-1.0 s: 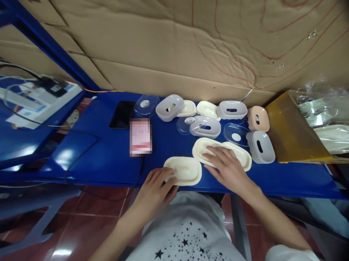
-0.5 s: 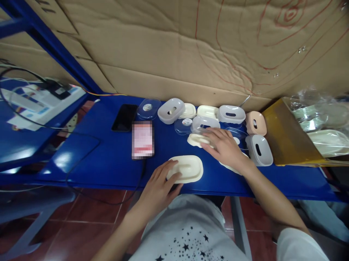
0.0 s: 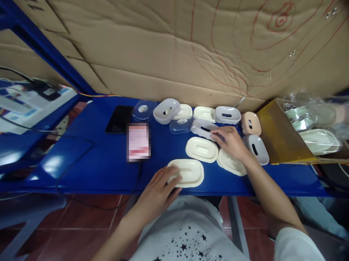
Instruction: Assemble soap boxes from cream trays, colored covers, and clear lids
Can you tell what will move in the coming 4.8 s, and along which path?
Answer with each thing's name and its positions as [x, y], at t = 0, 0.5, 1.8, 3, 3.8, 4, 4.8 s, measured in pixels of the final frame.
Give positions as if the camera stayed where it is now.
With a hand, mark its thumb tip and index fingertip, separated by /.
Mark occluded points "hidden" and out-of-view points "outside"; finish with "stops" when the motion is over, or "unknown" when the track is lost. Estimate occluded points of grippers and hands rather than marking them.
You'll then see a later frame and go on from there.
gray slotted cover: [206, 129] [188, 169] [189, 174] [197, 174] [204, 165] [204, 168] [199, 169]
clear lid with sticker: [181, 125] [181, 125] [188, 129] [197, 172] [204, 164] [204, 166] [199, 167]
left hand: [179, 186]/[183, 180] [177, 184]/[183, 171] [182, 188]/[182, 172] [189, 189]/[192, 163] [192, 180]/[200, 162] [191, 180]/[200, 165] [194, 184]/[202, 169]
right hand: [212, 135]/[209, 134] [194, 188]/[187, 186] [196, 137]/[187, 123] [203, 189]/[200, 170] [214, 179]/[210, 161] [216, 183]/[212, 166] [212, 184]/[205, 177]

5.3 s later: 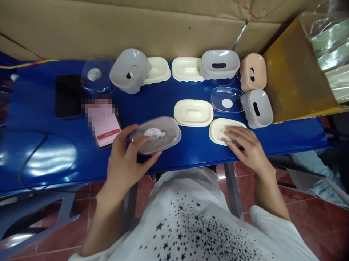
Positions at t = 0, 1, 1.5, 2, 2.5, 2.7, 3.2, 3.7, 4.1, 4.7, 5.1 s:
cream oval tray: [228, 132] [179, 144] [177, 145] [175, 151] hidden hidden hidden hidden hidden hidden hidden
gray slotted cover: [156, 135] [145, 111] stops
gray slotted cover: [257, 108] [257, 108] [260, 111] [192, 140] [178, 148] [179, 149] [178, 148] [177, 147] [176, 146] [175, 150] [175, 151]
clear lid with sticker: [155, 134] [144, 109] stops
clear lid with sticker: [227, 100] [227, 100] [227, 100] [227, 100] [227, 100] [227, 100] [227, 100] [229, 118] [183, 143] [178, 148] [177, 149]
left hand: [156, 150]/[150, 135] [170, 157]/[166, 156] [171, 158]/[166, 157] [171, 161]/[165, 136] [171, 162]/[172, 145] [171, 162]/[174, 149] [174, 163]/[177, 149] [171, 161]/[167, 139] [171, 161]/[169, 141] [172, 164]/[171, 145] [173, 164]/[167, 139]
right hand: [228, 143]/[223, 133] [204, 128]/[196, 115] [246, 124]/[254, 112] [205, 159]/[195, 149] [195, 162]/[181, 159] [192, 163]/[183, 159] [190, 161]/[183, 156] [257, 114]/[239, 113] [197, 127]/[190, 118] [177, 160]/[166, 141] [180, 165]/[164, 151]

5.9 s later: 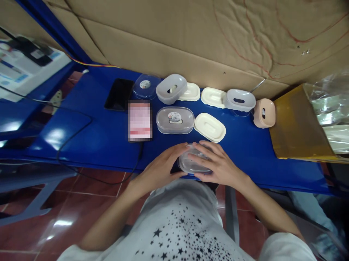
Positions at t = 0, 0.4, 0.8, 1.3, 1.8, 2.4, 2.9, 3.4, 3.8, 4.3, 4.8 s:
cream oval tray: [210, 127] [210, 127] [210, 127] [210, 127] [210, 127] [210, 127] [210, 127] [210, 127] [210, 127] [210, 127] [217, 117]
gray slotted cover: [175, 120] [175, 120] [175, 120] [175, 120] [175, 120] [175, 120] [175, 120] [175, 120] [176, 120] [178, 120] [179, 110]
gray slotted cover: [196, 159] [197, 159] [198, 158] [198, 158] [198, 162] [197, 163] [197, 164] [198, 162] [218, 142] [218, 152] [193, 141]
clear lid with sticker: [175, 119] [175, 119] [175, 119] [175, 119] [175, 119] [175, 119] [175, 119] [175, 119] [176, 119] [177, 118] [178, 108]
clear lid with sticker: [197, 158] [198, 158] [199, 158] [200, 158] [200, 161] [198, 162] [198, 163] [199, 161] [219, 141] [219, 150] [195, 140]
left hand: [186, 172]/[190, 147] [186, 172]/[191, 148] [185, 171]/[192, 151] [194, 175]/[195, 151] [192, 179]/[192, 157] [191, 178]/[195, 148] [192, 179]/[198, 154] [193, 176]/[200, 151] [177, 142]/[184, 128] [177, 133]/[187, 124] [193, 155]/[202, 146]
right hand: [194, 174]/[185, 160] [193, 174]/[186, 158] [203, 166]/[195, 153] [208, 167]/[205, 143] [202, 180]/[200, 154] [201, 180]/[197, 156] [199, 183]/[193, 164] [200, 179]/[194, 164] [220, 154]/[219, 138] [218, 164]/[216, 149] [224, 122]/[221, 111]

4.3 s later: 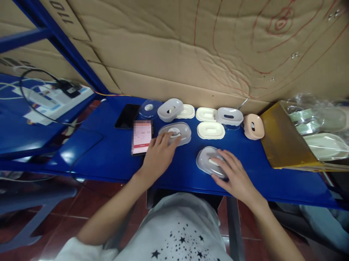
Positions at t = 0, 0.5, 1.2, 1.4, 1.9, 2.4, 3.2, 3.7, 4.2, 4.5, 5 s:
cream oval tray: [211, 130] [211, 131] [207, 144] [206, 149] [203, 160] [206, 162] hidden hidden hidden hidden hidden
gray slotted cover: [175, 134] [175, 125] stops
gray slotted cover: [213, 162] [190, 153] [182, 148] [182, 148] [182, 147] [192, 141] [194, 137] stops
gray slotted cover: [230, 117] [230, 117] [212, 130] [214, 134] [216, 154] [220, 162] [201, 166] stops
clear lid with sticker: [174, 133] [174, 124] stops
clear lid with sticker: [214, 161] [190, 152] [182, 147] [182, 147] [183, 146] [192, 139] [195, 136] stops
clear lid with sticker: hidden hidden [230, 120] [230, 120] [230, 120] [230, 120] [230, 120] [207, 165] [199, 161] [196, 165] [199, 165]
left hand: [174, 146]/[183, 138] [189, 165]/[196, 157] [150, 146]/[144, 133] [145, 148]/[138, 138] [175, 163]/[174, 150] [192, 161]/[197, 147] [192, 178]/[194, 168] [193, 180]/[196, 161] [194, 183]/[193, 162] [193, 181]/[193, 159] [193, 180]/[197, 162]
right hand: [213, 174]/[210, 159] [216, 134]/[214, 125] [208, 140]/[206, 131] [211, 144]/[209, 135] [214, 166]/[211, 154] [221, 176]/[215, 162] [223, 135]/[226, 124] [231, 165]/[227, 153] [213, 169]/[212, 151] [201, 186]/[202, 160] [204, 185]/[206, 166]

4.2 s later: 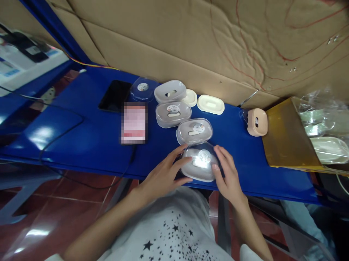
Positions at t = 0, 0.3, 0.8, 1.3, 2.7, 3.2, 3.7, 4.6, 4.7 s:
cream oval tray: [210, 104] [210, 104] [210, 104] [210, 104] [210, 104] [223, 127] [238, 174] [196, 160] [186, 164]
gray slotted cover: [200, 165] [199, 166] [201, 164] [199, 161] [201, 160] [201, 157] [227, 143] [228, 140] [228, 140]
peach slotted cover: [257, 122] [257, 122] [257, 122] [257, 122] [257, 122] [257, 122] [257, 122] [221, 150] [205, 158]
clear lid with sticker: [201, 159] [198, 164] [201, 163] [200, 160] [201, 158] [201, 155] [228, 142] [229, 139] [229, 139]
left hand: [191, 179]/[193, 158] [191, 177]/[193, 154] [190, 176]/[196, 157] [189, 172]/[193, 157] [188, 171]/[192, 157] [193, 169]/[193, 158] [213, 167]/[222, 149] [183, 172]/[185, 152] [183, 174]/[186, 148]
right hand: [213, 166]/[215, 147] [199, 183]/[203, 156] [201, 181]/[207, 163] [203, 178]/[204, 165] [230, 138]/[225, 124] [224, 137]/[221, 133] [229, 188]/[225, 180] [230, 174]/[229, 165] [218, 180]/[212, 172]

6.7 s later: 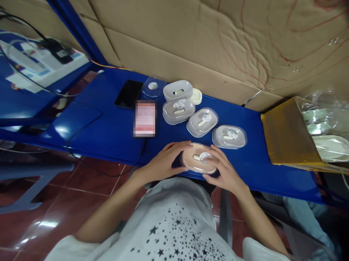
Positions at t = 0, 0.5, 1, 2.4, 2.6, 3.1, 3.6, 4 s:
cream oval tray: [196, 96] [196, 96] [196, 96] [181, 139] [178, 144] [182, 143] [178, 145] hidden
gray slotted cover: [179, 110] [179, 110] [182, 113] [221, 123] stops
gray slotted cover: [202, 123] [206, 121] [222, 121] [234, 110] stops
gray slotted cover: [178, 91] [178, 91] [178, 91] [180, 107] [183, 111] [187, 115] [189, 132] [186, 136]
peach slotted cover: [200, 158] [227, 141] [255, 134] stops
clear lid with sticker: [179, 108] [179, 108] [182, 111] [221, 121] stops
clear lid with sticker: [203, 121] [207, 120] [223, 119] [234, 108] stops
clear lid with sticker: [201, 157] [228, 140] [256, 133] stops
left hand: [189, 169]/[195, 146] [196, 143]/[201, 128] [182, 123]/[185, 110] [181, 117]/[184, 109] [184, 122]/[187, 115] [185, 158]/[188, 150] [176, 153]/[177, 133] [180, 147]/[181, 133]
right hand: [205, 173]/[203, 161] [228, 153]/[232, 141] [208, 137]/[206, 124] [188, 152]/[180, 145] [192, 148]/[187, 145] [206, 136]/[193, 123] [194, 142]/[190, 136] [190, 148]/[181, 145]

